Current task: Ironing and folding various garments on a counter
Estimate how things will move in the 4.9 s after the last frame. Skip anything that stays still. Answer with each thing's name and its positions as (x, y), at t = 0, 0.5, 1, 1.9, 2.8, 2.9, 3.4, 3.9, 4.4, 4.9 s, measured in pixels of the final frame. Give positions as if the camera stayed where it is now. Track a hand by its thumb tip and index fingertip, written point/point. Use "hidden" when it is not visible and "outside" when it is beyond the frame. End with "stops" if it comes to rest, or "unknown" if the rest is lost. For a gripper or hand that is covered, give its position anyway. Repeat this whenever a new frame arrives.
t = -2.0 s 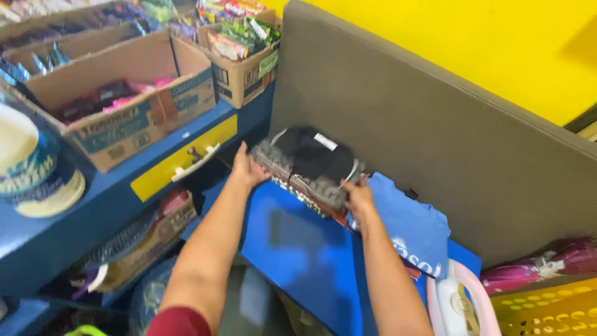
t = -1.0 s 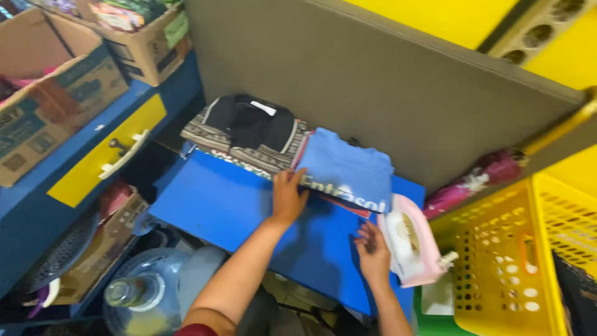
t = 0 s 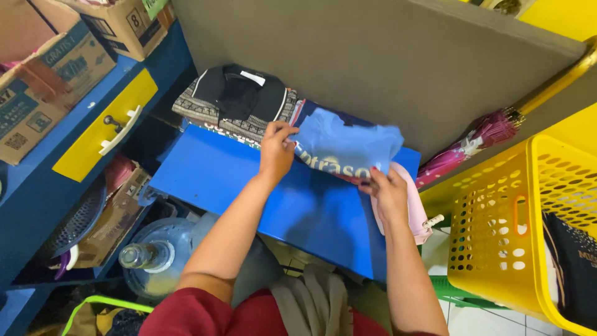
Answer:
light blue Entrasol T-shirt: (347, 147) (330, 209) (316, 211) stops
pink and white iron: (409, 203) (409, 203) (409, 203) (409, 203) (410, 206) (397, 212) (335, 207) (332, 208) (327, 202) (307, 217)
left hand: (289, 144)/(297, 134) (275, 224)/(284, 212) (328, 210)/(329, 187) (327, 212)/(328, 190) (319, 232)/(319, 210) (321, 238)/(316, 218) (311, 232)/(302, 236) (307, 232)/(303, 235) (297, 236)/(301, 234) (285, 226)/(289, 233)
right hand: (371, 168)/(373, 167) (366, 251)/(366, 255) (332, 214)/(342, 191) (343, 209)/(350, 193) (419, 203)/(435, 195) (405, 209)/(421, 198) (342, 195)/(352, 187) (340, 200)/(347, 186) (333, 193)/(342, 181) (315, 215)/(323, 204)

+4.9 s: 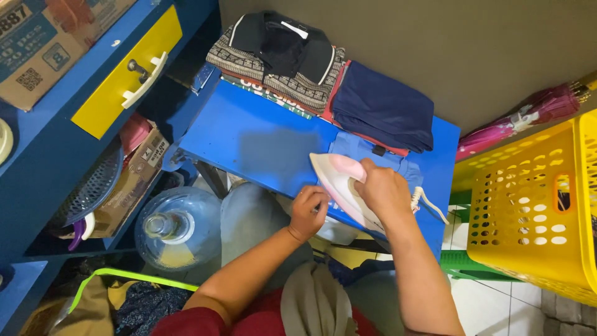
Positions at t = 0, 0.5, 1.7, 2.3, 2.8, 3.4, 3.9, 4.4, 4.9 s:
light blue Entrasol T-shirt: (373, 166) (373, 166) (373, 166) (373, 166) (373, 166) (387, 168) (389, 178) (382, 174) (382, 174)
pink and white iron: (349, 187) (358, 173) (435, 199) (444, 170) (453, 173) (453, 173) (453, 173) (447, 172) (391, 201)
left hand: (324, 196)/(328, 203) (346, 182)/(349, 183) (357, 221)/(366, 178) (358, 215)/(370, 188) (362, 221)/(383, 193) (360, 176)/(363, 167) (381, 208)/(386, 190) (376, 219)/(383, 193) (339, 211)/(345, 202)
right hand: (358, 184)/(366, 174) (371, 168)/(379, 165) (450, 191)/(462, 190) (441, 163)/(471, 141) (397, 201)/(412, 194) (380, 220)/(391, 189) (406, 223)/(397, 185) (461, 161)/(475, 152) (403, 191)/(409, 170)

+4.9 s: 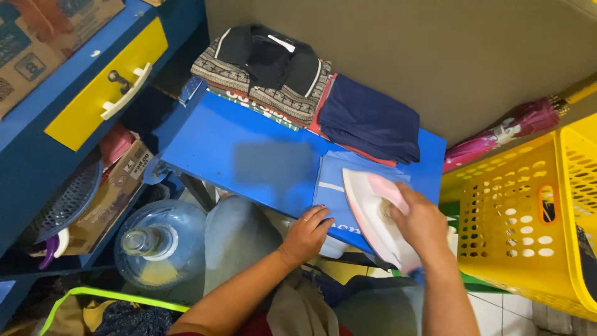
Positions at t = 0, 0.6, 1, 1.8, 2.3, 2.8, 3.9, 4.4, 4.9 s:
light blue Entrasol T-shirt: (351, 196) (351, 196) (351, 196) (351, 196) (351, 196) (351, 196) (351, 196) (386, 196) (324, 205)
pink and white iron: (382, 217) (351, 211) (342, 220) (394, 218) (412, 217) (426, 218) (445, 185) stops
left hand: (330, 227)/(335, 217) (323, 223)/(328, 221) (318, 223)/(320, 224) (358, 208)/(365, 192) (358, 207)/(358, 182) (364, 216)/(362, 186) (345, 231)/(357, 221) (342, 214)/(346, 196) (327, 223)/(329, 191)
right hand: (394, 207)/(400, 186) (357, 203)/(361, 179) (348, 213)/(351, 186) (406, 209)/(416, 189) (423, 209)/(436, 194) (439, 207)/(452, 196) (394, 220)/(412, 214) (407, 222)/(415, 206) (331, 236)/(327, 223)

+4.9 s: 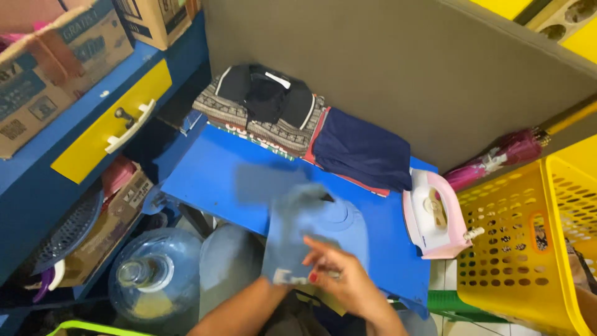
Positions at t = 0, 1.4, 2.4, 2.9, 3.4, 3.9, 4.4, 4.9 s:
light blue Entrasol T-shirt: (315, 235) (271, 109) (266, 104) stops
folded navy garment: (363, 149) (363, 149) (363, 149) (363, 149) (365, 145) (347, 200) (360, 222) (351, 222)
left hand: (323, 249)/(324, 217) (253, 123)/(255, 124) (344, 188)/(343, 167) (348, 197)/(352, 179) (345, 194)/(345, 171) (345, 187)/(345, 180) (310, 171)/(323, 170) (347, 212)/(352, 189)
right hand: (326, 263)/(322, 251) (310, 126)/(323, 119) (381, 177)/(382, 164) (368, 186)/(374, 154) (370, 176)/(362, 152) (361, 222)/(348, 200) (364, 254)/(351, 229) (356, 231)/(363, 211)

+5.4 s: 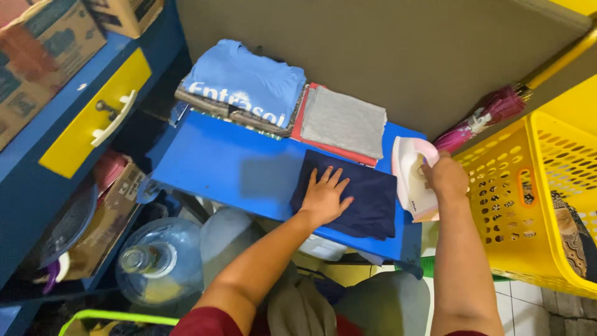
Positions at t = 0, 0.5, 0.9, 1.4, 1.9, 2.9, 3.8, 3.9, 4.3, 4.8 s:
pink and white iron: (417, 176) (372, 194) (337, 175) (333, 185) (322, 202) (389, 204) (326, 187) (319, 187) (305, 185) (375, 197)
left hand: (350, 198)/(347, 180) (327, 223)/(331, 208) (326, 227)/(327, 210) (327, 230)/(327, 213) (301, 218)/(303, 211) (336, 185)/(330, 164) (315, 236)/(313, 210) (314, 237)/(312, 211) (310, 241)/(310, 216) (353, 240)/(355, 208)
right hand: (424, 164)/(440, 155) (390, 189)/(403, 169) (348, 166)/(354, 149) (352, 175)/(352, 163) (341, 198)/(339, 183) (407, 199)/(413, 185) (345, 182)/(340, 168) (338, 179)/(334, 166) (323, 175)/(321, 165) (400, 187)/(401, 179)

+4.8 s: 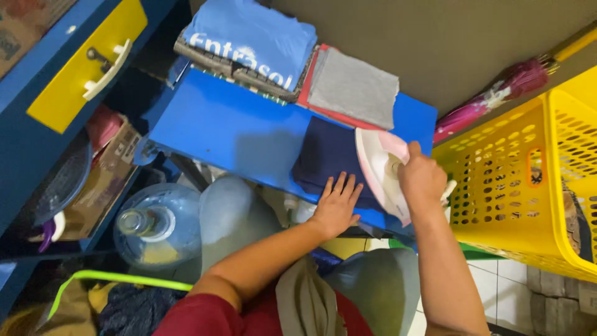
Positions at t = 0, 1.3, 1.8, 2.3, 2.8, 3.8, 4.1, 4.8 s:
pink and white iron: (385, 173) (426, 144) (435, 145) (435, 145) (435, 145) (452, 138) (395, 180) (374, 190)
folded navy garment: (340, 164) (340, 164) (348, 169) (402, 145) (375, 165) (383, 190) stops
left hand: (356, 216)/(360, 184) (352, 216)/(363, 192) (361, 151)/(367, 145) (383, 134)/(387, 124) (350, 197)/(360, 186) (398, 230)/(408, 211) (376, 224)/(382, 212) (342, 210)/(347, 202)
right hand: (410, 165)/(411, 156) (433, 133)/(450, 115) (384, 158)/(382, 149) (440, 161)/(437, 151) (406, 214)/(402, 203) (471, 156)/(493, 133) (413, 175)/(419, 159) (388, 187)/(391, 164)

